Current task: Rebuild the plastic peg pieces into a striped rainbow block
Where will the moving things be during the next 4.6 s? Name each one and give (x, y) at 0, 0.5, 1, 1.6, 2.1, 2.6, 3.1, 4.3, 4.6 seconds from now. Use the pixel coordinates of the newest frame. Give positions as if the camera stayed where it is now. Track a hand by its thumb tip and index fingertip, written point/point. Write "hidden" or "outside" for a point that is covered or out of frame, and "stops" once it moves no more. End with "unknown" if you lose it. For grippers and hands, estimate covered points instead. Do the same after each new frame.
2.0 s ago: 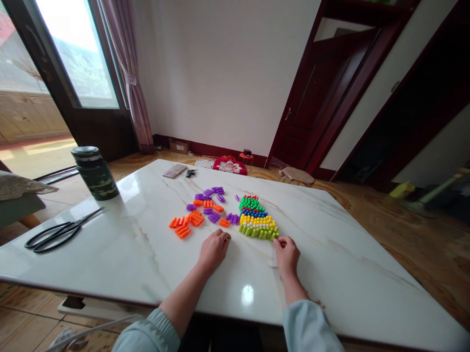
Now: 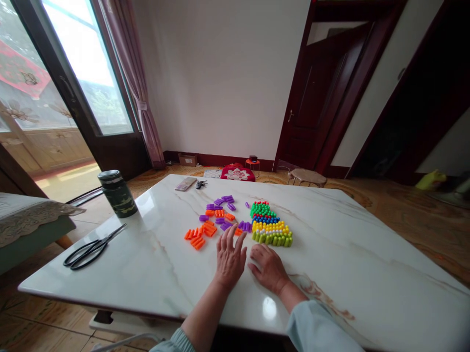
purple peg piece: (245, 226) (245, 226) (245, 226) (245, 226) (245, 226) (245, 226) (246, 226) (240, 237) (240, 237)
bunch of purple peg pieces: (225, 200) (225, 200) (225, 200) (225, 200) (231, 201) (229, 212) (238, 223) (231, 225) (231, 225)
left hand: (243, 247)/(245, 233) (243, 251)/(242, 241) (239, 247)/(240, 244) (236, 239)/(238, 239) (238, 203)/(233, 196) (237, 215)/(232, 213) (247, 229)/(249, 224) (218, 209)/(215, 204) (225, 213)/(224, 214)
right hand: (249, 262)/(250, 261) (252, 264)/(248, 259) (251, 265)/(246, 255) (248, 269)/(243, 257) (247, 266)/(244, 252) stops

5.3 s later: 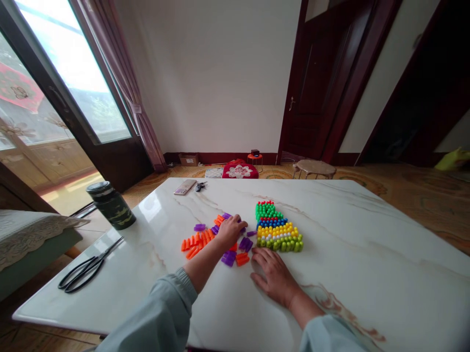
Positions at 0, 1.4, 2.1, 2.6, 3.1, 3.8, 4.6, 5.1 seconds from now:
purple peg piece: (245, 244) (265, 256) (265, 250) stops
purple peg piece: (228, 258) (228, 258) (228, 258) (246, 263) (259, 266) (283, 255) (280, 252) (279, 252)
left hand: (240, 231)/(247, 226) (260, 279)/(264, 271) (259, 277)/(263, 262) (245, 271)/(249, 260) (255, 273)/(254, 261) (252, 269)/(253, 269) stops
right hand: (254, 275)/(250, 260) (266, 264)/(272, 274) (267, 265)/(263, 260) (260, 274)/(256, 268) (263, 272)/(259, 268) (288, 260)/(287, 256) (283, 263)/(279, 258) (268, 272)/(265, 268)

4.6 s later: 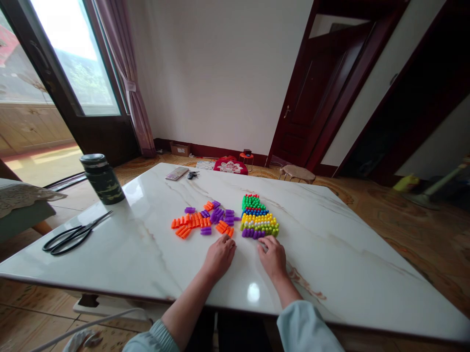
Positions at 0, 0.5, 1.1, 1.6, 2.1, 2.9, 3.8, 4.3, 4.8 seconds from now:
purple peg piece: hidden hidden hidden hidden hidden (229, 223) (229, 210) (276, 238) (269, 237)
orange peg piece: (228, 231) (228, 231) (228, 231) (228, 231) (228, 231) (233, 240) stops
left hand: (234, 245)/(235, 250) (233, 246)/(236, 250) (236, 228)/(239, 212) (228, 224)/(232, 217) (228, 224)/(232, 220) (226, 246)/(227, 232) stops
right hand: (261, 244)/(258, 241) (248, 250)/(245, 247) (248, 250)/(246, 250) (249, 251)/(247, 249) (249, 251)/(247, 249) (242, 240)/(238, 241) (229, 214)/(229, 211) (275, 242)/(278, 234) (271, 242)/(272, 243)

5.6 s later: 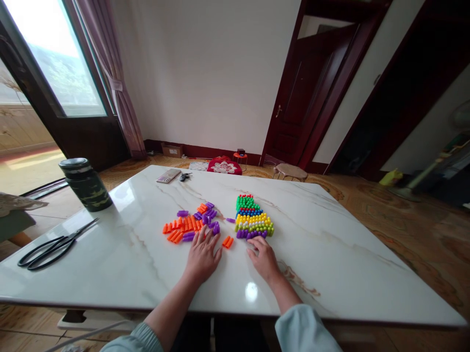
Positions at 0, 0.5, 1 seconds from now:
right hand: (250, 249)/(247, 242) (241, 246)/(236, 241) (217, 232)/(215, 222)

